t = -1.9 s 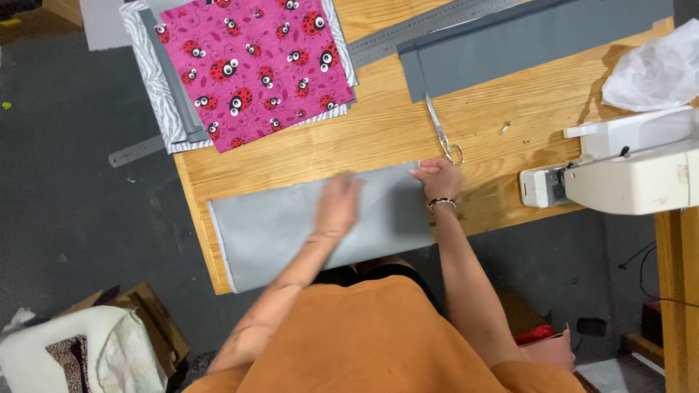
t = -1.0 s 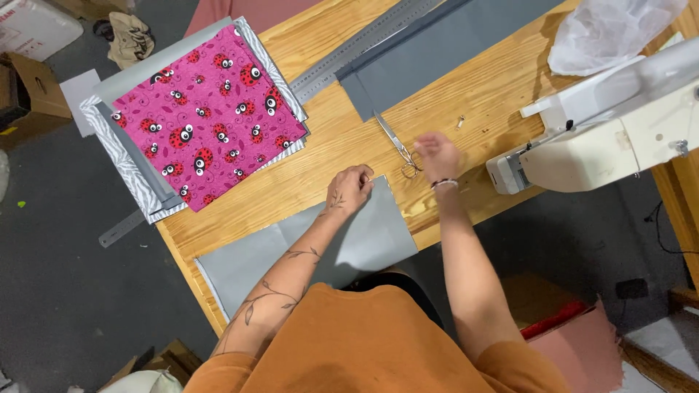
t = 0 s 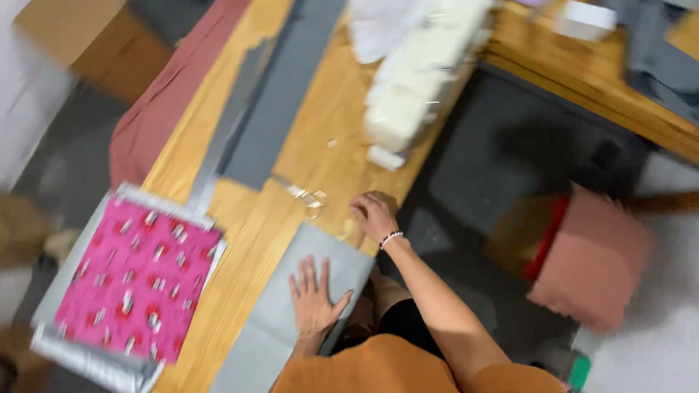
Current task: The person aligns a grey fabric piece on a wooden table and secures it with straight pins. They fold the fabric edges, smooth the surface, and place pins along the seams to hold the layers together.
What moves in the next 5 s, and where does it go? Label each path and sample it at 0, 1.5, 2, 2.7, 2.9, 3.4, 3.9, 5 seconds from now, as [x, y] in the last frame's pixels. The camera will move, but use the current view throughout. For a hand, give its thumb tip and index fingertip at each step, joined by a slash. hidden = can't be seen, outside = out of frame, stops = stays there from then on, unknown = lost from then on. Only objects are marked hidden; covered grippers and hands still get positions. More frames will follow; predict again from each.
light grey fabric piece: [289, 322] [291, 291] [275, 338] [294, 314] stops
small translucent pin box: hidden [463, 172] [281, 240] [271, 245] [269, 242] [260, 239] [252, 234] [223, 211]
left hand: [351, 292]/[325, 259] [360, 287]/[326, 257] [350, 288]/[325, 267] [266, 264]/[260, 243] [257, 260]/[256, 242] [249, 255]/[246, 234] [260, 238]/[247, 221] [235, 213]/[214, 196]
right hand: [353, 207]/[353, 208] [466, 161]/[472, 149] [282, 251]/[280, 240] [271, 238]/[267, 230] [272, 239]/[269, 230] [261, 237]/[257, 227] [244, 226]/[241, 218] [284, 208]/[278, 206]

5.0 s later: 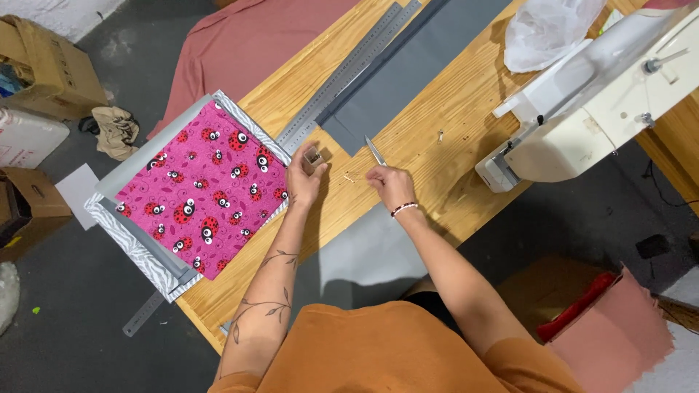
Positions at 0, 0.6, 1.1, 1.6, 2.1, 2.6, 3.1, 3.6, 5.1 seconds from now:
light grey fabric piece: [333, 278] [322, 288] [326, 287] [326, 288] [326, 289] [326, 290] [325, 289] [326, 294] [341, 277]
left hand: [328, 167]/[316, 143] [368, 219]/[367, 207] [372, 215]/[371, 213] [373, 218]/[374, 215] [371, 217]/[376, 209] [373, 216]/[378, 210] [363, 224]/[365, 213] [292, 307]/[274, 289] [230, 335]/[220, 332]
right hand: [370, 181]/[366, 177] [383, 208]/[381, 202] [385, 210]/[386, 208] [380, 210]/[383, 208] [390, 206]/[393, 200] [387, 208]/[392, 200] [375, 213]/[377, 198] [367, 214]/[365, 209] [366, 169]/[372, 167]

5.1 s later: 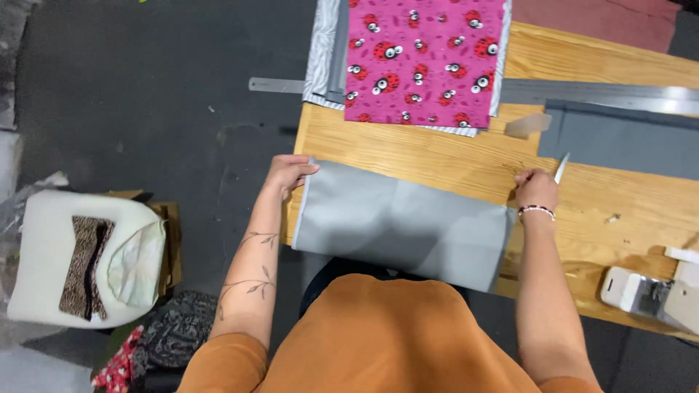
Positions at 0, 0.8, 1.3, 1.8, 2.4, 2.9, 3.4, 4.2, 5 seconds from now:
right hand: [517, 177]/[522, 180] [380, 147]/[381, 142] [356, 153]/[358, 150] [327, 163]/[329, 163] [330, 171]/[331, 171] [324, 166]/[326, 165] [327, 167]/[327, 163] [324, 165]/[336, 155] [330, 164]/[338, 155]

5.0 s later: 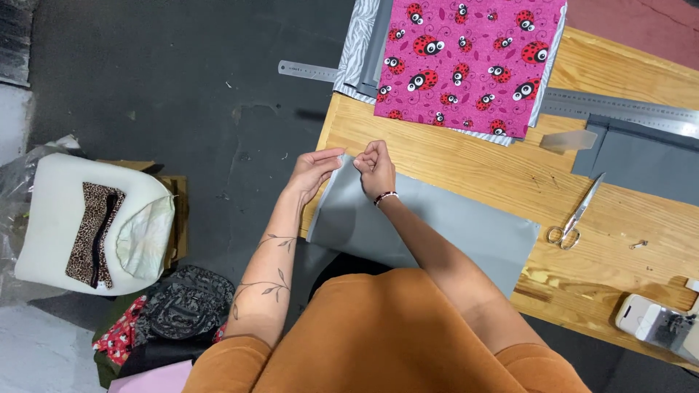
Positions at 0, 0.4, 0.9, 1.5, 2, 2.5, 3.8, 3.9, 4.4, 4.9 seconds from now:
left hand: [343, 165]/[340, 150] [343, 166]/[340, 151] [344, 166]/[340, 151] [340, 163]/[338, 145] [359, 187]/[354, 164] [406, 222]/[408, 189] [430, 231]/[432, 196] [436, 215]/[429, 196] [431, 190]/[430, 186] [434, 190]/[432, 193]
right hand: [356, 162]/[365, 153] [354, 163]/[367, 152] [352, 163]/[373, 158] [353, 179]/[352, 166] [368, 169]/[360, 161] [404, 163]/[415, 164] [501, 215]/[497, 216] [474, 200]/[468, 198] [451, 197]/[449, 194] [447, 200]/[446, 196]

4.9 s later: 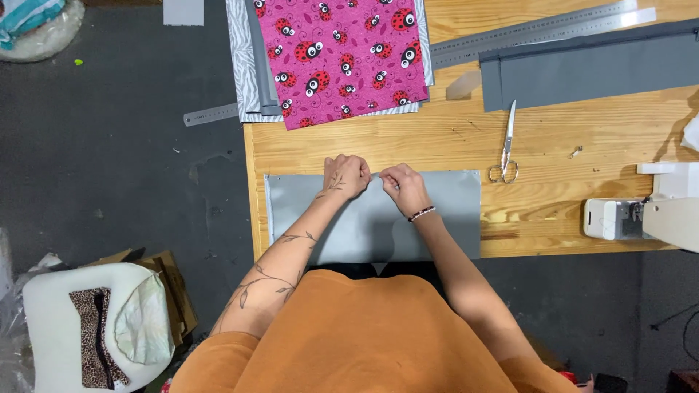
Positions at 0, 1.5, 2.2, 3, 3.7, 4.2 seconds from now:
light grey fabric piece: [374, 217] [371, 219] [370, 220] [382, 261] [376, 243] [376, 240]
left hand: [366, 176]/[366, 180] [287, 204]/[262, 189] [281, 230]/[259, 209] [399, 223]/[399, 217] [291, 189]/[286, 184] [282, 200]/[275, 193]
right hand: [384, 181]/[380, 177] [389, 170]/[391, 167] [459, 205]/[491, 190] [446, 275]/[448, 249] [494, 235]/[494, 229] [493, 221]/[499, 206]

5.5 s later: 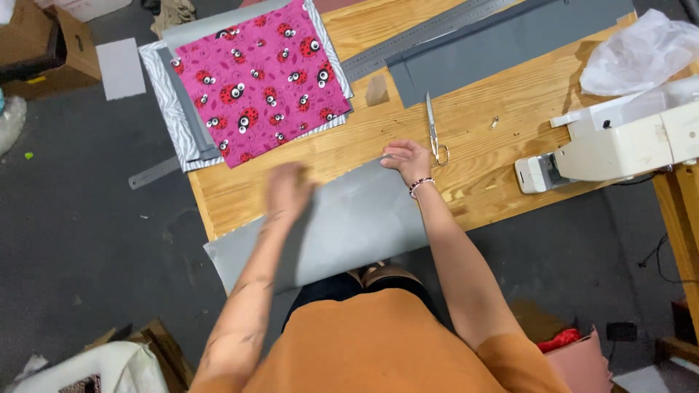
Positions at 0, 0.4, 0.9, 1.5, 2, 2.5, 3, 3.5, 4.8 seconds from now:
light grey fabric piece: [325, 227] [328, 232] [337, 233] [308, 244] [325, 237] [330, 231] [297, 209] [272, 189] [280, 190]
left hand: [312, 184]/[306, 169] [394, 162]/[392, 161] [348, 151]/[346, 151] [227, 165]/[224, 166] [231, 188]/[228, 189] [231, 184]/[225, 185] [147, 165]/[147, 175] [141, 161]/[151, 170] [146, 169]/[135, 169]
right hand: [378, 166]/[388, 142] [395, 155]/[404, 137] [412, 233]/[416, 213] [442, 237]/[442, 227] [439, 199]/[447, 188] [439, 184]/[446, 172] [389, 111]/[394, 108] [410, 207]/[415, 204] [409, 256]/[405, 249]

